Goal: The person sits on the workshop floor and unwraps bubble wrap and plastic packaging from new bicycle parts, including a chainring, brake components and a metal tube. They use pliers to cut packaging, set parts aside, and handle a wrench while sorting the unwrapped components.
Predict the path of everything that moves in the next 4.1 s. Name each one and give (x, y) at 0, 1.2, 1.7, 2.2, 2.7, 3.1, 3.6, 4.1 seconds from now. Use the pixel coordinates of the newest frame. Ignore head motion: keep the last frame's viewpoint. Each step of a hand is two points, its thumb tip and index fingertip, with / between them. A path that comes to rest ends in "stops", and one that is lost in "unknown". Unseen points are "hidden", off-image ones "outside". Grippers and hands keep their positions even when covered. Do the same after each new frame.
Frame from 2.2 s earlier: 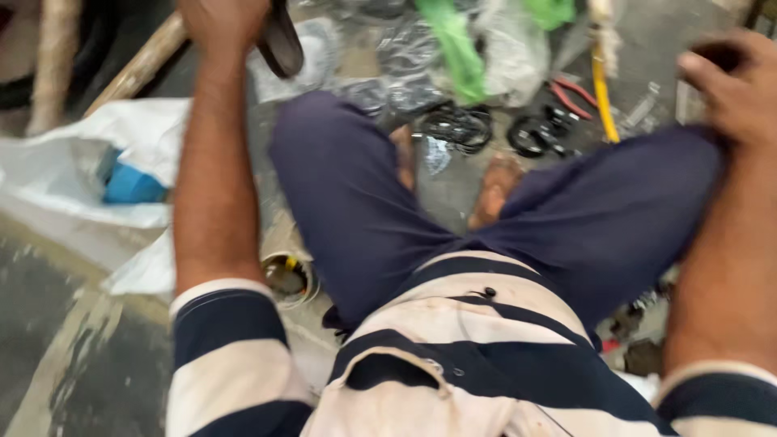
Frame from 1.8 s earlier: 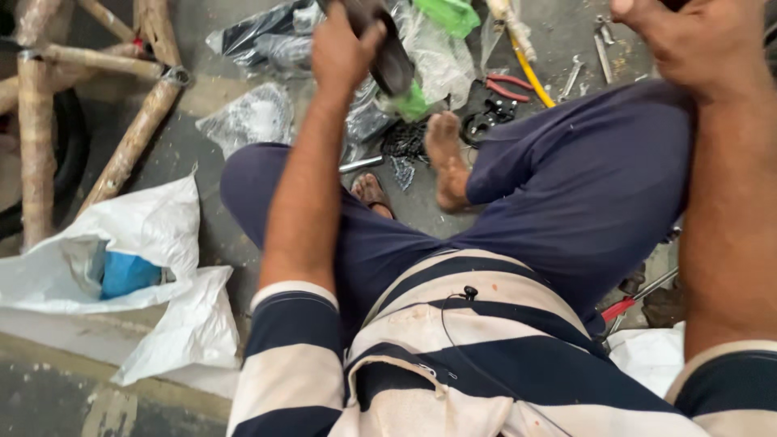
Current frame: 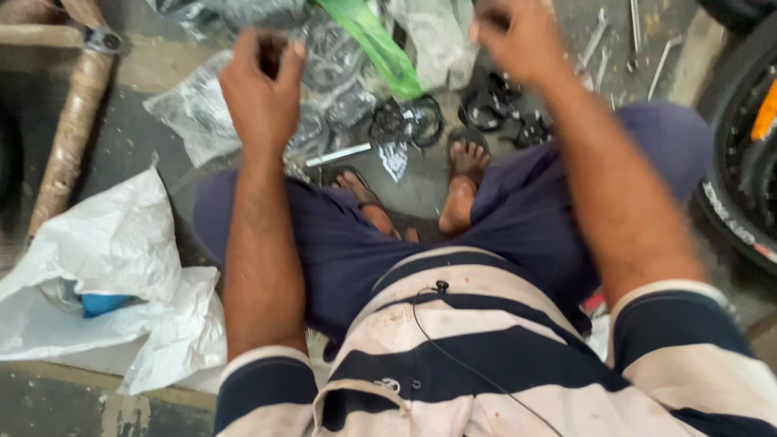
red-handled pliers: (507, 47) (507, 47) (507, 47) (509, 37) (509, 60) (478, 27) (488, 15) (519, 35)
black brake lever: hidden (406, 83) (360, 59) (380, 83) (390, 51) (401, 28) (439, 93) (390, 55)
black brake lever: (500, 95) (436, 78) (470, 70) (489, 62) (517, 126) stops
left hand: (298, 43)/(282, 45) (423, 94)/(417, 82) (379, 60)/(357, 52) (372, 60)/(358, 61) (373, 45)/(369, 36) (387, 45)/(388, 26) (410, 100)/(429, 51) (420, 79)/(411, 40)
right hand: (465, 48)/(474, 34) (445, 99)/(429, 62) (470, 91)/(474, 71) (503, 66)/(512, 43) (514, 76)/(524, 65) (490, 80)/(493, 87) (474, 94)/(494, 81) (507, 105)/(520, 66)

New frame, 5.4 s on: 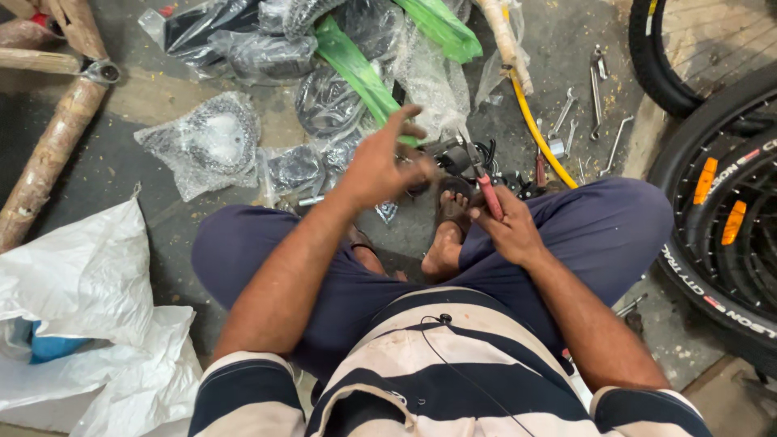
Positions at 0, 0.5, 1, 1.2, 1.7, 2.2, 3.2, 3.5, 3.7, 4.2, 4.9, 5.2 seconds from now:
red-handled pliers: (481, 177) (469, 190) (467, 197) (464, 201) (472, 195) (498, 187) (558, 124) (569, 113) (576, 102) (494, 167) (477, 184) (476, 186)
black brake lever: (447, 160) (436, 185) (416, 175) (408, 147) (415, 161) (423, 158) (418, 200) (417, 210) stops
black brake lever: (512, 185) (512, 185) (512, 185) (512, 185) (512, 185) (509, 184) (503, 182) (503, 147) (500, 140) (453, 174) (443, 184) (432, 172)
left hand: (429, 163)/(425, 129) (425, 195)/(434, 166) (424, 158)/(430, 155) (432, 173)/(425, 120) (428, 178)/(418, 138) (436, 176)/(424, 141) (482, 195)/(491, 189) (492, 164)/(495, 150) (476, 150)/(481, 135) (442, 161)/(440, 135) (442, 163)/(442, 133) (435, 165)/(426, 132)
right hand: (471, 213)/(475, 204) (470, 226)/(469, 206) (465, 241)/(462, 207) (465, 243)/(462, 228) (466, 227)/(468, 217) (478, 218)/(480, 195) (535, 136)/(537, 131) (545, 130)/(545, 124) (548, 125)/(547, 119) (490, 199)/(485, 182) (477, 218)/(475, 205) (474, 222)/(474, 207)

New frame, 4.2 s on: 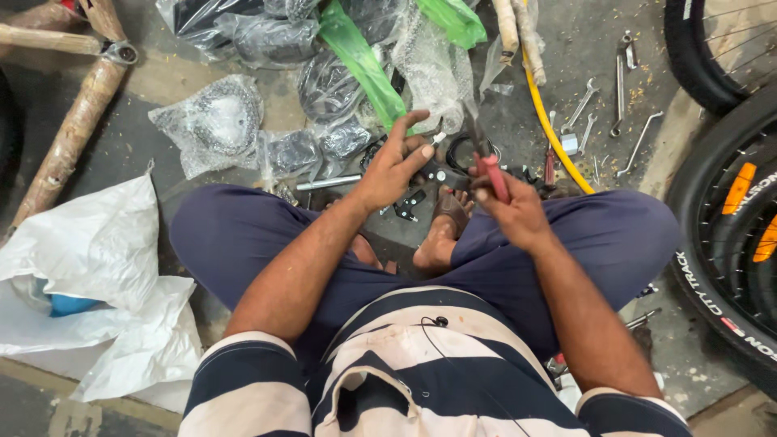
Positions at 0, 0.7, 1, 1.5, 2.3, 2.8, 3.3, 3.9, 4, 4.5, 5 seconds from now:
red-handled pliers: (487, 160) (465, 177) (465, 180) (461, 183) (462, 186) (452, 188) (465, 178) (481, 164) (536, 127) (611, 100) (594, 107)
black brake lever: (427, 165) (422, 174) (409, 161) (399, 145) (411, 163) (413, 154) (421, 154) (422, 154) (415, 168) (401, 197) (390, 222)
left hand: (428, 152)/(429, 125) (422, 153)/(429, 122) (418, 155)/(414, 121) (417, 167)/(407, 117) (409, 150)/(421, 154) (423, 170)/(407, 110) (437, 169)/(410, 105) (431, 173)/(410, 113) (424, 183)/(412, 126) (502, 195)/(508, 173) (497, 206)/(517, 186)
right hand: (481, 194)/(477, 175) (462, 213)/(462, 199) (461, 217)/(462, 201) (460, 218)/(459, 201) (461, 225)/(454, 198) (452, 229)/(463, 224) (469, 207)/(468, 190) (482, 192)/(489, 175) (512, 164)/(520, 151) (575, 125)/(579, 116) (553, 131)/(561, 126)

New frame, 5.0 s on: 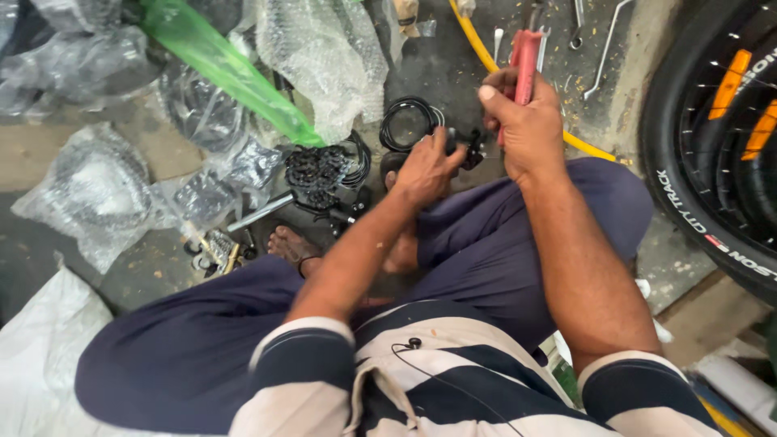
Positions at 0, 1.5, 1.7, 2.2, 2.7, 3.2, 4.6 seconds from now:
red-handled pliers: (527, 49) (407, 154) (391, 165) (386, 175) (408, 185) (399, 219) (401, 211)
black brake lever: (459, 146) (322, 242) (302, 252) (314, 233) (331, 253) (330, 260) (325, 298)
left hand: (446, 169)/(463, 141) (347, 247)/(309, 163) (358, 241)/(318, 172) (335, 227)/(310, 177) (338, 231)/(350, 207) (343, 255)/(349, 217) (351, 275)/(317, 238)
right hand: (482, 96)/(492, 83) (393, 194)/(384, 183) (378, 201)/(370, 194) (377, 214)/(365, 192) (389, 229)/(384, 196) (407, 254)/(394, 223) (407, 261)/(414, 239)

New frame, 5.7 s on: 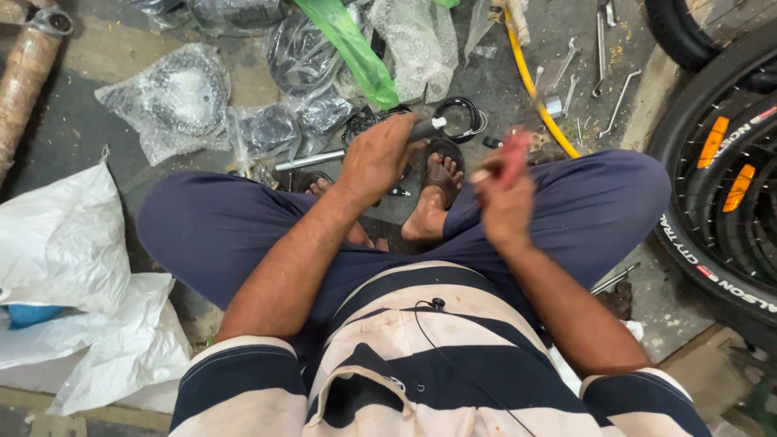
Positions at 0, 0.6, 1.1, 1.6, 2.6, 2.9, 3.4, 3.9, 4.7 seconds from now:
red-handled pliers: (518, 141) (474, 161) (454, 184) (462, 172) (477, 167) (482, 154) (467, 138) (461, 132) (470, 93)
black brake lever: (420, 130) (419, 127) (405, 137) (409, 126) (409, 132) (410, 136) (420, 140) (419, 144) (381, 141)
left hand: (419, 149)/(415, 121) (404, 141)/(412, 114) (417, 149)/(414, 111) (416, 148)/(394, 85) (426, 160)/(387, 82) (428, 166)/(391, 84) (434, 175)/(406, 92) (434, 172)/(405, 96) (402, 162)/(370, 112)
right hand: (473, 181)/(477, 163) (458, 201)/(462, 167) (452, 220)/(452, 202) (458, 204)/(457, 190) (471, 194)/(475, 160) (459, 185)/(465, 157) (449, 154)/(454, 150) (444, 153)/(450, 150) (463, 121)/(477, 109)

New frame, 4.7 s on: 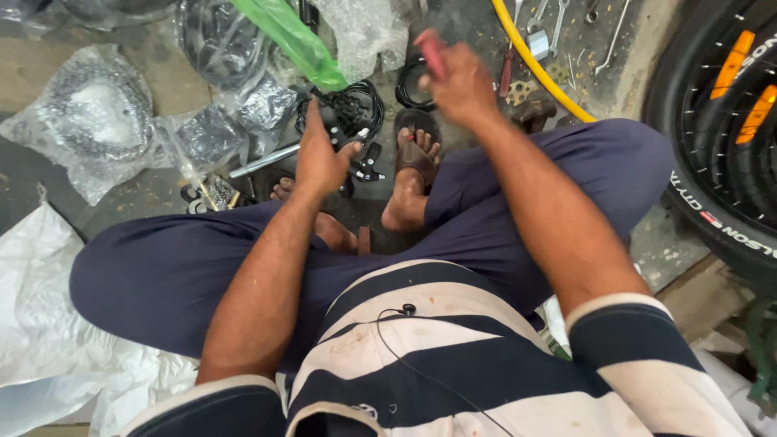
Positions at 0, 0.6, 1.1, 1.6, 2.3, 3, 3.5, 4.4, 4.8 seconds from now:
red-handled pliers: (429, 46) (491, 55) (457, 61) (472, 131) (407, 119) (420, 120) (427, 111) (426, 113) (427, 105)
black brake lever: (333, 126) (325, 110) hidden hidden hidden hidden hidden hidden hidden
black brake lever: (465, 122) (465, 113) (401, 125) (400, 170) (314, 156) (344, 112) (323, 93) (329, 103) (321, 89)
left hand: (362, 146)/(312, 94) (346, 108)/(325, 92) (380, 124)/(391, 87) (384, 156)/(398, 111) (320, 119)/(356, 117) (367, 114)/(347, 73) (359, 114)/(278, 42) (340, 113)/(363, 78) (361, 108)/(289, 34)
right hand: (424, 83)/(440, 64) (468, 81)/(493, 43) (424, 140)/(425, 101) (458, 199)/(452, 146) (415, 154)/(400, 114) (424, 158)/(428, 132) (432, 155)/(448, 140) (432, 151)/(417, 122) (426, 149)/(446, 139)

